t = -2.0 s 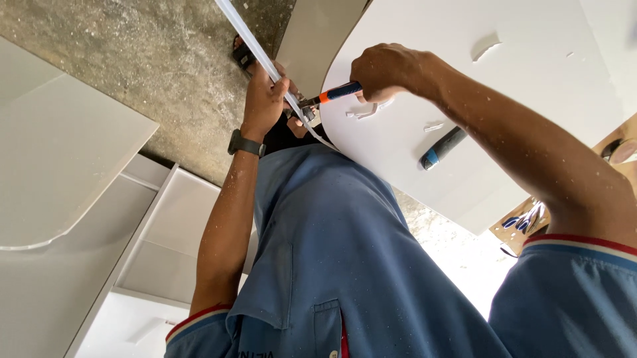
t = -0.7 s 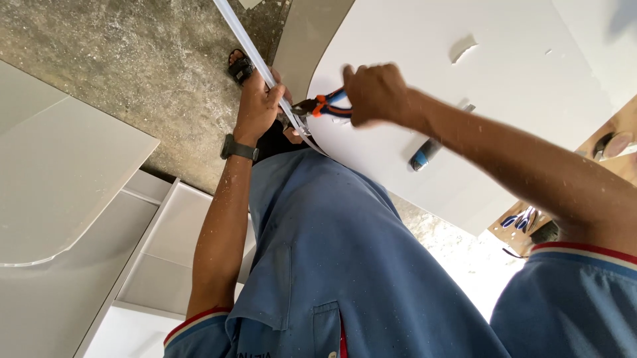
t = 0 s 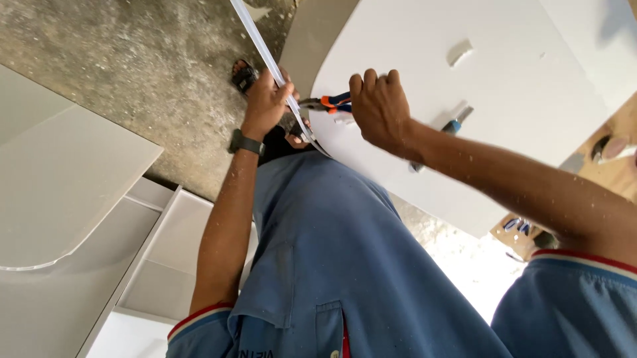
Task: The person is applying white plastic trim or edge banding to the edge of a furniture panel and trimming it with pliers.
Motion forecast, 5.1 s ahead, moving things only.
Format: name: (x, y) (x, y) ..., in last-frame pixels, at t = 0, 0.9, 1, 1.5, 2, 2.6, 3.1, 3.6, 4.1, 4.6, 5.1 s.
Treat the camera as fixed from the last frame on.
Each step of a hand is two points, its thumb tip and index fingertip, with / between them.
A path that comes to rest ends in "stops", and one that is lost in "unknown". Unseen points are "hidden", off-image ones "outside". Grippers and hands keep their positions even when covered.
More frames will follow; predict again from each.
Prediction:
long white plastic trim strip: (263, 52) (259, 38) (254, 33) (262, 43) (293, 44) (297, 44) (293, 7) outside outside outside outside
orange and blue pliers: (336, 102) (340, 126) (341, 129) (395, 91) (430, 91) (424, 99) stops
thin white trim offcut: hidden (314, 73) (317, 71) (396, 30) hidden hidden hidden hidden (442, 29) stops
left hand: (290, 83)/(288, 78) (297, 83)/(294, 77) (300, 82)/(295, 77) (291, 86)/(288, 80) (307, 66)/(301, 66) (311, 64)/(304, 63) (307, 67)/(303, 64) (300, 60)/(297, 55) (312, 63)/(312, 54) (320, 49)/(317, 52) (316, 57)/(314, 62)
right hand: (374, 110)/(367, 92) (367, 157)/(354, 150) (362, 158)/(350, 145) (387, 118)/(395, 105) (404, 110)/(427, 103) (383, 137)/(402, 130) (328, 153)/(326, 142) (325, 150)/(339, 156) (318, 126)/(328, 156) (330, 120)/(333, 161) (326, 124)/(337, 164)

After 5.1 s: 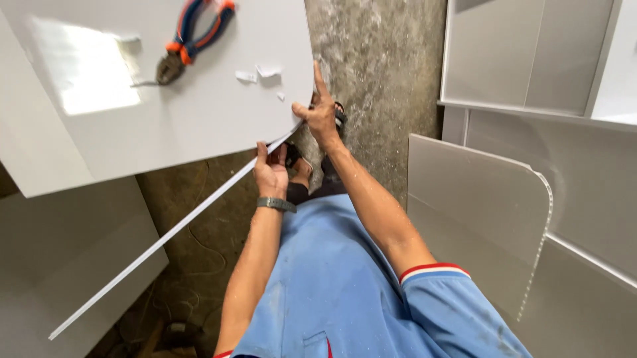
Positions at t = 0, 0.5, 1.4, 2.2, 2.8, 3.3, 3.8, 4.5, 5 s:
long white plastic trim strip: (209, 201) (208, 198) (210, 182) (247, 220) (255, 203) (278, 213) (288, 217) (251, 209) (214, 193)
left hand: (259, 143)/(262, 138) (258, 140)/(263, 141) (257, 143)/(256, 142) (274, 160)/(273, 160) (272, 159)/(265, 162) (286, 164)/(284, 169) (297, 167)/(296, 168) (269, 163)/(266, 164) (234, 169)/(209, 198)
right hand: (292, 107)/(316, 60) (320, 88)/(331, 55) (370, 10)/(378, 1) (323, 71)/(267, 57) (320, 69)/(263, 58) (316, 57)/(283, 35) (303, 60)/(298, 59) (323, 87)/(295, 62) (311, 100)/(284, 64)

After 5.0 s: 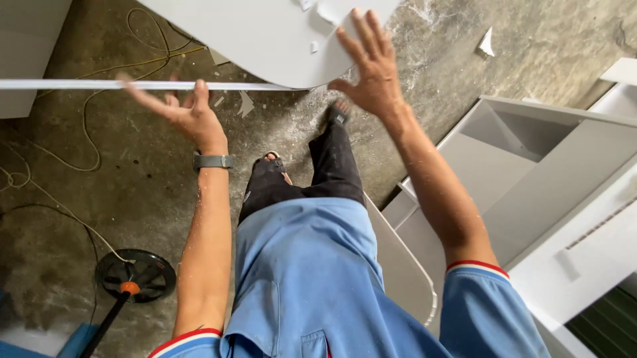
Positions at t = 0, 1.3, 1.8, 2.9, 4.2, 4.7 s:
long white plastic trim strip: (149, 86) (181, 86) (179, 95) (194, 104) (206, 119) (196, 125)
left hand: (196, 82)/(140, 86) (248, 67)/(235, 57) (238, 73)/(249, 75) (232, 86)/(241, 86) (231, 106)/(223, 108) (227, 117)/(212, 117)
right hand: (329, 89)/(339, 30) (332, 82)/(343, 42) (331, 76)/(343, 42) (320, 86)/(336, 55) outside outside

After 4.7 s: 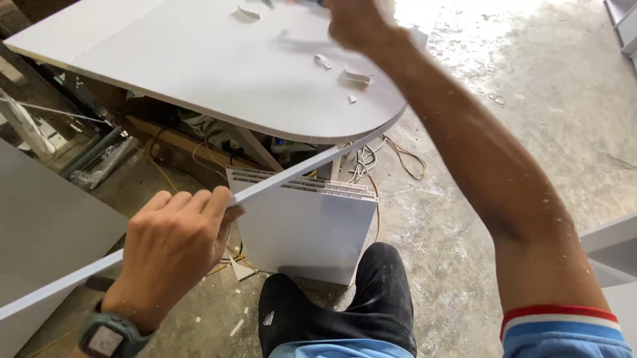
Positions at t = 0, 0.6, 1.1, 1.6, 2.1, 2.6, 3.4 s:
long white plastic trim strip: (184, 225) (207, 243) (222, 262) (216, 269) (214, 256) (203, 224) (166, 237)
orange and blue pliers: (304, 2) (442, 131) (363, 214) (346, 202) (336, 193) (374, 191) (290, 180)
left hand: (239, 209)/(215, 214) (248, 223)/(237, 224) (267, 234)/(253, 228) (258, 242)/(259, 224) (255, 225)/(255, 219) (257, 204)/(246, 199) (236, 196)/(229, 179)
right hand: (330, 31)/(325, 4) (447, 170)/(429, 119) (370, 229)/(332, 203) (358, 198)/(326, 188) (341, 186)/(314, 185) (386, 187)/(365, 178) (272, 171)/(237, 163)

